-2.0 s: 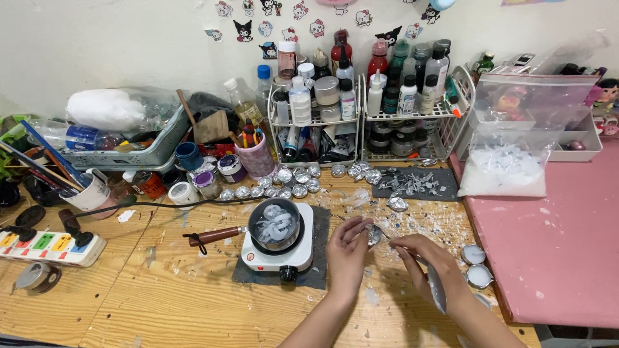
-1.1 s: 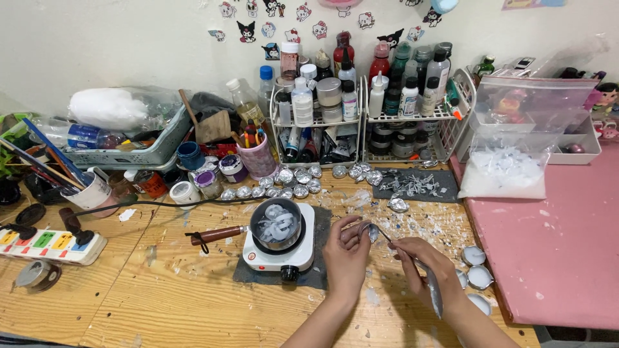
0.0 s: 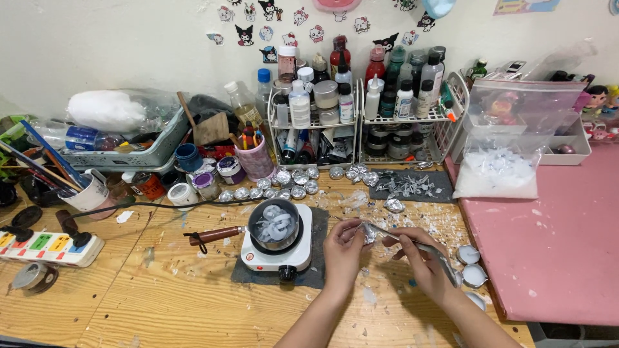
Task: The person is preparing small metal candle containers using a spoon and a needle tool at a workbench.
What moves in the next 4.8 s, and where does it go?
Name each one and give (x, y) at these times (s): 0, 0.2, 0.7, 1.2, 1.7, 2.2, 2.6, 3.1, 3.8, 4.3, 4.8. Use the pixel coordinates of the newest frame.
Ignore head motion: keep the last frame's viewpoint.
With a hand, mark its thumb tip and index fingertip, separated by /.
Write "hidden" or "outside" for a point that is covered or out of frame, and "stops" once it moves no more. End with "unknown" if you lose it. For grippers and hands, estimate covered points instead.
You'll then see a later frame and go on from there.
left hand: (363, 230)/(363, 222) (363, 230)/(363, 223) (370, 237)/(370, 228) (367, 239)/(360, 222) (371, 236)/(372, 223) (365, 231)/(363, 226) (374, 239)/(373, 237) (371, 238)/(369, 234) (382, 249)/(381, 242) (448, 301)/(439, 265) (420, 276)/(413, 248)
right hand: (403, 239)/(392, 232) (409, 236)/(395, 235) (382, 244)/(397, 244) (293, 216)/(308, 213) (385, 234)/(393, 227) (382, 236)/(403, 238) (386, 233)/(404, 241) (378, 223)/(396, 227) (410, 176)/(428, 179) (463, 250)/(480, 252) (450, 240)/(454, 250)

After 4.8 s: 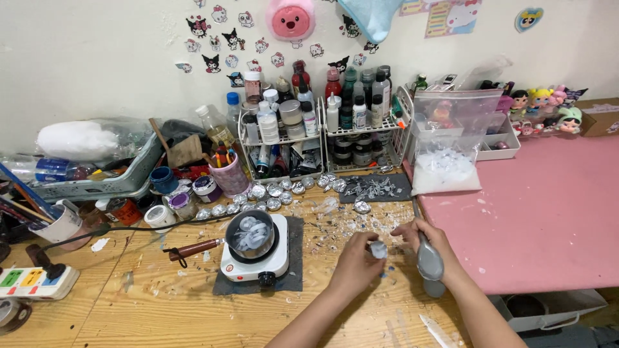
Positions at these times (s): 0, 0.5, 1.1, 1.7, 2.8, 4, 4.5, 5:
left hand: (383, 264)/(376, 240) (349, 245)/(344, 221) (332, 228)/(338, 218) (335, 230)/(344, 219) (325, 228)/(347, 236) (334, 226)/(342, 218) (342, 232)/(349, 222) (351, 240)/(353, 228)
right hand: (405, 229)/(410, 238) (392, 209)/(380, 218) (373, 239)/(369, 237) (368, 238)/(365, 230) (364, 243)/(361, 241) (378, 236)/(377, 236) (369, 236)/(373, 226) (362, 233)/(381, 231)

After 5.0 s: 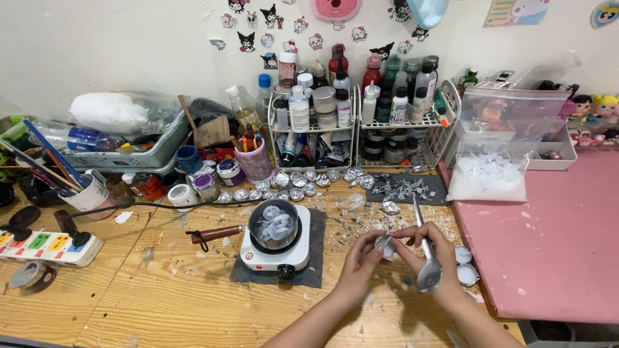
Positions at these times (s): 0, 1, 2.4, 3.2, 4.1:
left hand: (382, 249)/(385, 235) (354, 233)/(365, 224) (353, 234)/(369, 228) (351, 230)/(373, 227) (344, 230)/(365, 242)
right hand: (395, 243)/(417, 244) (383, 180)/(364, 187) (395, 244)/(393, 245) (399, 245)/(393, 246) (395, 249)/(390, 256)

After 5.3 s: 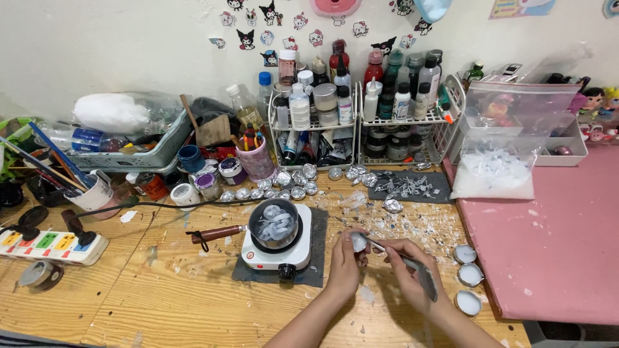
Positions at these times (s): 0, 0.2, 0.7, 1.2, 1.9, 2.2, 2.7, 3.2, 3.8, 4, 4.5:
left hand: (346, 233)/(365, 234) (347, 234)/(365, 241) (347, 235)/(365, 244) (350, 232)/(369, 239) (358, 234)/(372, 230) (345, 233)/(366, 234) (343, 230)/(364, 237) (359, 235)/(360, 229) (350, 230)/(365, 230) (345, 231)/(362, 233) (343, 228)/(362, 234)
right hand: (389, 253)/(383, 247) (392, 251)/(383, 247) (393, 252)/(386, 250) (400, 242)/(392, 246) (404, 245)/(398, 243) (394, 253)/(387, 252) (392, 251)/(384, 251) (391, 253)/(386, 244) (394, 252)/(387, 249) stops

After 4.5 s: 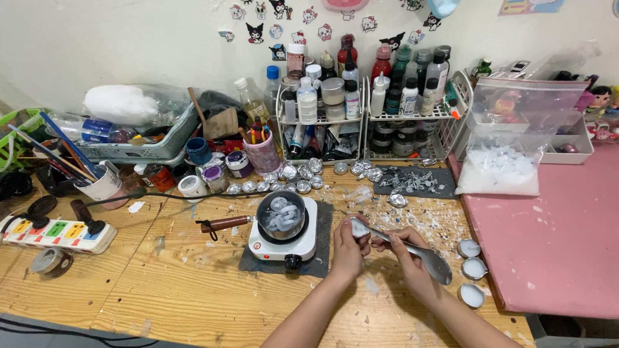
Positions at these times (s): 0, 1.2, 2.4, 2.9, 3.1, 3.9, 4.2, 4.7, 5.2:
left hand: (346, 219)/(364, 224) (343, 265)/(341, 262) (295, 264)/(286, 272) (297, 265)/(282, 268) (298, 268)/(280, 273) (348, 219)/(373, 225) (360, 221)/(376, 220) (364, 225)/(369, 227) (346, 221)/(370, 229)
right hand: (394, 239)/(387, 242) (402, 233)/(396, 238) (396, 232)/(390, 237) (398, 230)/(391, 233) (398, 229)/(391, 232) (407, 231)/(399, 234) (415, 227)/(404, 227) (401, 238)/(393, 235) (401, 237)/(391, 239)

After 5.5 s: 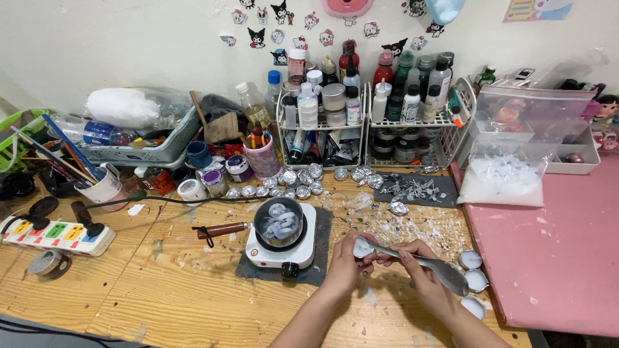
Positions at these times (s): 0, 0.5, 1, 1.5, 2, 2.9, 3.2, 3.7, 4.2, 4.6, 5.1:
left hand: (351, 232)/(373, 243) (351, 228)/(377, 240) (363, 234)/(373, 242) (352, 233)/(369, 254) (353, 237)/(370, 260) (359, 235)/(376, 241) (370, 241)/(378, 233) (384, 251)/(386, 236) (388, 254)/(389, 240) (388, 254)/(389, 240) (374, 245)/(374, 236)
right hand: (404, 253)/(393, 253) (406, 248)/(399, 250) (397, 262)/(390, 255) (404, 254)/(394, 253) (407, 251)/(398, 253) (421, 250)/(413, 253) (436, 242)/(420, 231) (392, 261)/(411, 258) (395, 253)/(413, 255) (395, 252)/(412, 254) (392, 234)/(407, 236)

